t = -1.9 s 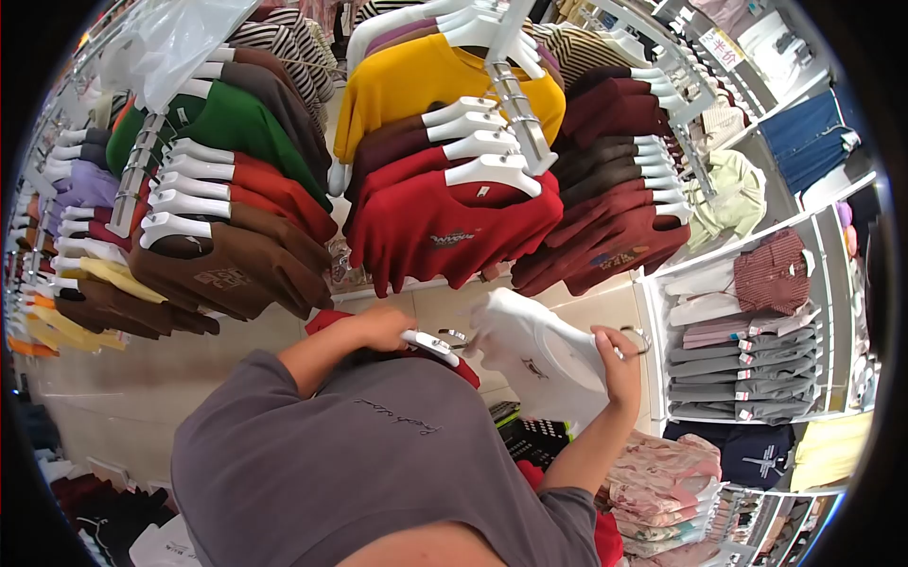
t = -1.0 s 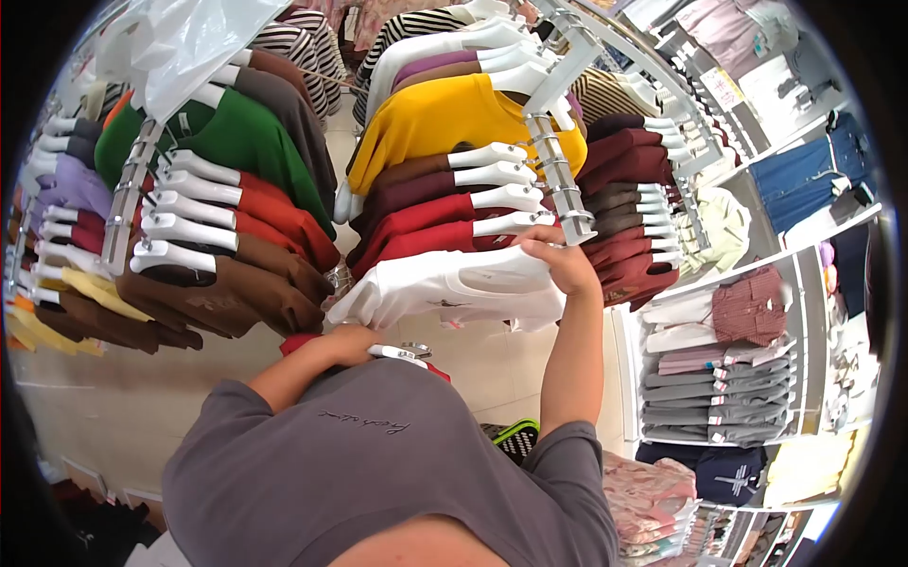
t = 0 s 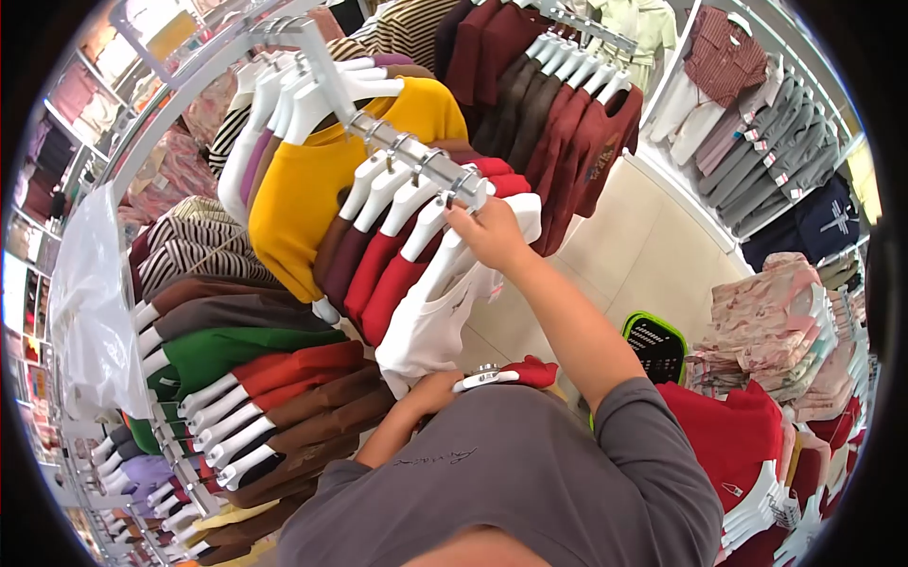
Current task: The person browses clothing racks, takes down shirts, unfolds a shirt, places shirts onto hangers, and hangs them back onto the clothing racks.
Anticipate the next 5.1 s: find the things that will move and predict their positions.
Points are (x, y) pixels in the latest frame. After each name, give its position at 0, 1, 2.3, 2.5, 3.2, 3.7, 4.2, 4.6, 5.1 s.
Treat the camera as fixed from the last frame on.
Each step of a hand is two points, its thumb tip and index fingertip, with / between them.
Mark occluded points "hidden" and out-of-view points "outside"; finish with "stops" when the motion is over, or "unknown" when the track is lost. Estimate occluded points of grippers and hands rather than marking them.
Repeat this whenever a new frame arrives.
white T-shirt on a hanger: (440, 309) (487, 266) stops
bright red lettered top on a hanger: (522, 374) (597, 317) (607, 210) (609, 202) (619, 158) (612, 143) stops
maroon graphic top on a hanger: (603, 149) (603, 149) (597, 138) (604, 135) (690, 141) (728, 164) (706, 167) (700, 155) (698, 154)
left hand: (466, 395)/(465, 384) (579, 309)/(570, 302) (588, 199)/(578, 193) (600, 188)/(590, 183) (641, 100)/(625, 95) (630, 91)/(612, 86) (627, 40)/(617, 34) (626, 35)/(617, 29) (624, 36)/(613, 28)
right hand: (449, 213)/(456, 214) (631, 185)/(625, 179) (614, 81)/(608, 83) (628, 75)/(621, 77) (750, 106)/(743, 106) (766, 126)/(759, 124) (763, 119)/(755, 117) (750, 107)/(740, 104) (746, 104)/(735, 102)

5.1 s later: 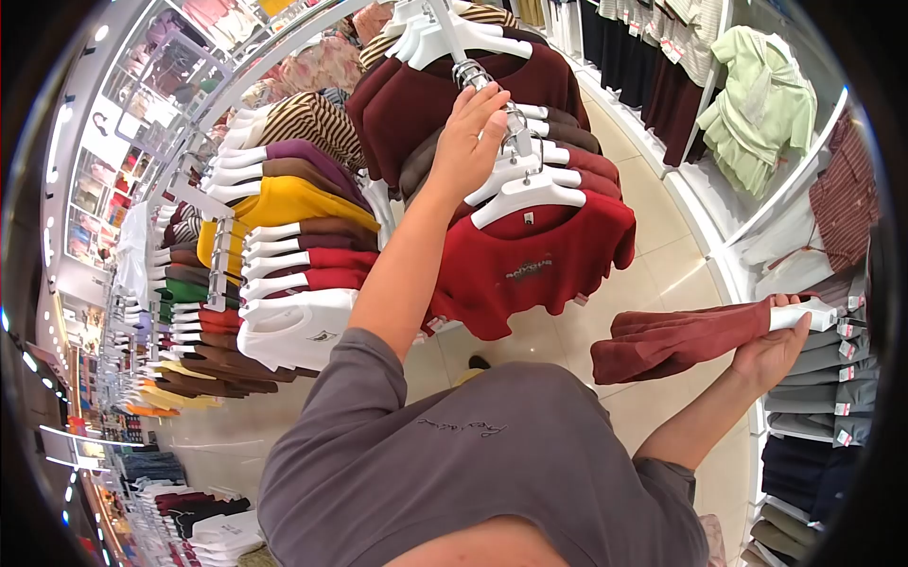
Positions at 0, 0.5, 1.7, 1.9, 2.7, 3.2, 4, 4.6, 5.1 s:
maroon graphic top on a hanger: (681, 340) (683, 346) (683, 345) (683, 345) (673, 339) (631, 318) (348, 366) (273, 444) (258, 470)
left hand: (504, 118)/(507, 98) (504, 124)/(503, 99) (498, 107)/(469, 77) (484, 91)/(459, 69) (482, 92)/(463, 72) (483, 238)/(468, 197) (350, 381)/(332, 351) (280, 450)/(258, 444) (262, 472)/(244, 476)
right hand: (808, 318)/(794, 298) (812, 315)/(802, 293) (811, 320)/(800, 300) (812, 322)/(801, 302) (775, 311)/(759, 285) (728, 295)/(697, 261) (368, 361)/(359, 324) (251, 438)/(257, 433) (257, 470)/(252, 454)

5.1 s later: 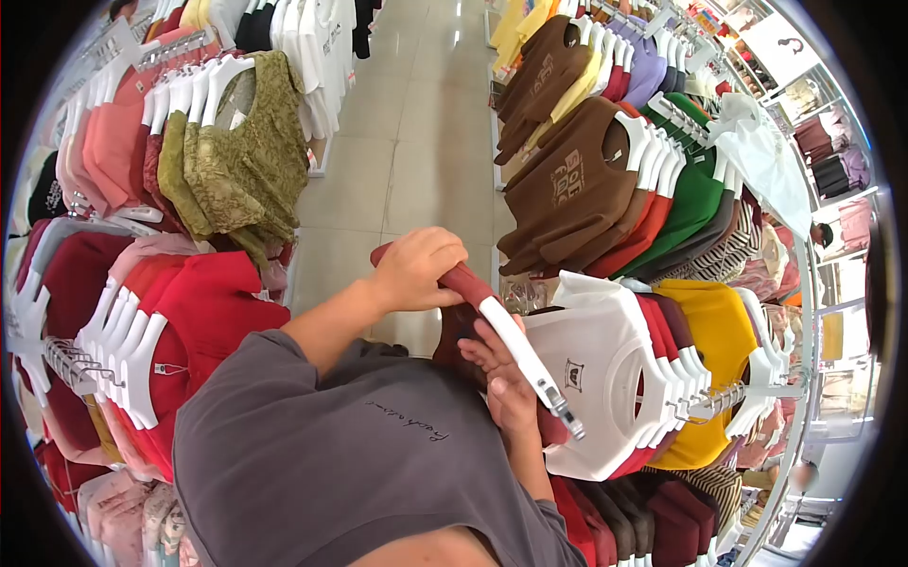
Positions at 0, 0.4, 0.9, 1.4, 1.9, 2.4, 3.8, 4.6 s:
maroon graphic top on a hanger: (475, 323) (498, 328) (545, 350) (536, 373) (514, 368) (463, 249) (415, 79) (473, 62)
left hand: (459, 291)/(463, 258) (448, 237)/(447, 199) (500, 249)/(504, 208) (508, 283)/(519, 239) (488, 284)/(492, 238) (439, 175)/(431, 135) (446, 65)/(463, 66) (504, 70)/(518, 67)
right hand: (494, 382)/(506, 317) (561, 431)/(552, 374) (604, 411)/(628, 380) (571, 424)/(575, 400) (555, 418)/(551, 394) (525, 306)/(518, 287) (475, 111)/(472, 107) (540, 100)/(526, 91)

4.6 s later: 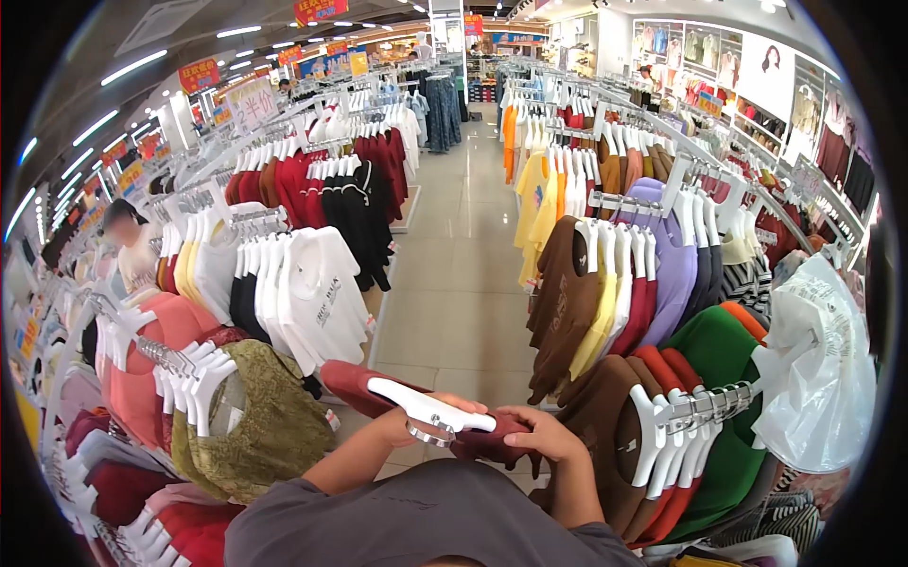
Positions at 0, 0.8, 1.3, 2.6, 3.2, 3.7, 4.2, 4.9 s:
maroon graphic top on a hanger: (418, 411) (415, 410) (365, 349) (402, 249) (439, 236) (421, 198) (422, 189) (452, 163)
left hand: (446, 433)/(472, 410) (460, 468)/(501, 448) (407, 433)/(446, 422) (444, 290)/(471, 285) (453, 255)/(476, 253) (432, 210)/(451, 210) (437, 193)/(455, 192) (473, 159)/(486, 160)
right hand: (508, 440)/(502, 412) (539, 398)/(531, 395) (414, 360)/(413, 353) (379, 253)/(381, 244) (432, 250)/(432, 248) (419, 214)/(421, 213) (425, 201)/(425, 203) (459, 180)/(456, 184)

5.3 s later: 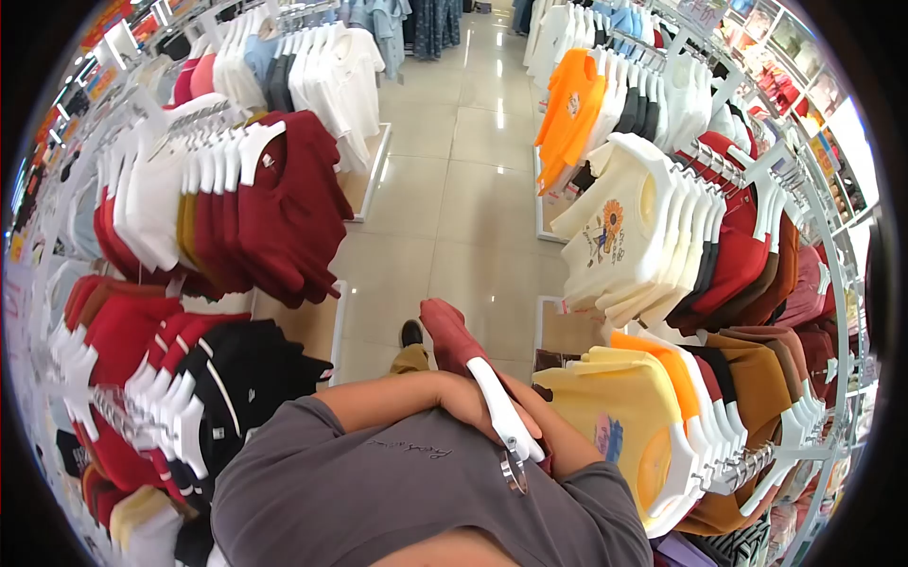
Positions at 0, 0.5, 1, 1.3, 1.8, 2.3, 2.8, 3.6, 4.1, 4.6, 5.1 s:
maroon graphic top on a hanger: (457, 344) (411, 204) (405, 171) (409, 127) (465, 86) (479, 73) (456, 27) (485, 15) (524, 4) (546, 9) (552, 11)
left hand: (506, 446)/(536, 436) (449, 283)/(486, 283) (441, 202)/(471, 199) (457, 141)/(484, 135) (497, 102)/(520, 100) (495, 85)/(516, 85) (470, 38)/(488, 41) (501, 19)/(510, 25) (534, 3)/(542, 16) (568, 3)/(574, 12) (573, 4)/(578, 14)
right hand: (462, 392)/(454, 385) (387, 197)/(388, 192) (411, 196)/(407, 200) (423, 154)/(418, 161) (463, 111)/(457, 119) (472, 86)/(467, 95) (469, 49)/(468, 56) (513, 18)/(513, 22) (542, 10)/(544, 14) (564, 11)/(572, 17) (568, 11)/(575, 18)

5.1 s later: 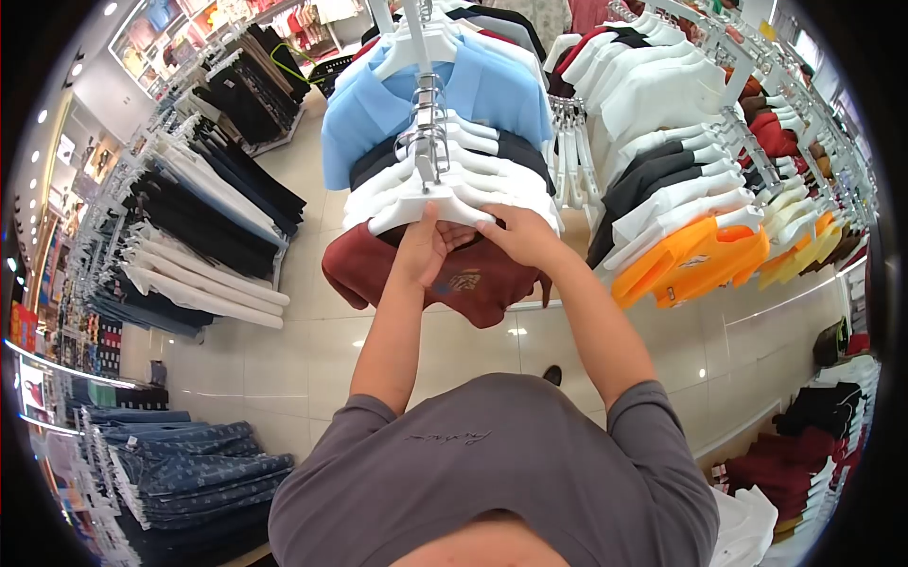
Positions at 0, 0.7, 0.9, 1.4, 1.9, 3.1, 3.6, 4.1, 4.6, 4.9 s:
maroon graphic top on a hanger: (447, 276) (415, 285) (414, 284) (407, 281) (417, 281) (463, 295) (472, 297) (491, 293) stops
left hand: (431, 203)/(459, 200) (481, 284)/(473, 265) (475, 295)/(466, 269) (471, 301)/(461, 271) (476, 307)/(465, 277) (503, 299)/(488, 286) (512, 309)/(496, 287) (518, 396)/(512, 371) (661, 302)/(662, 279) (722, 240)/(726, 209)
right hand: (482, 226)/(485, 213) (476, 241)/(486, 231) (472, 246)/(483, 237) (469, 253)/(482, 243) (474, 256)/(487, 249) (615, 459)/(616, 462) (623, 445)/(619, 444) (627, 461)/(623, 465) (624, 475)/(618, 476) (622, 482)/(616, 483)

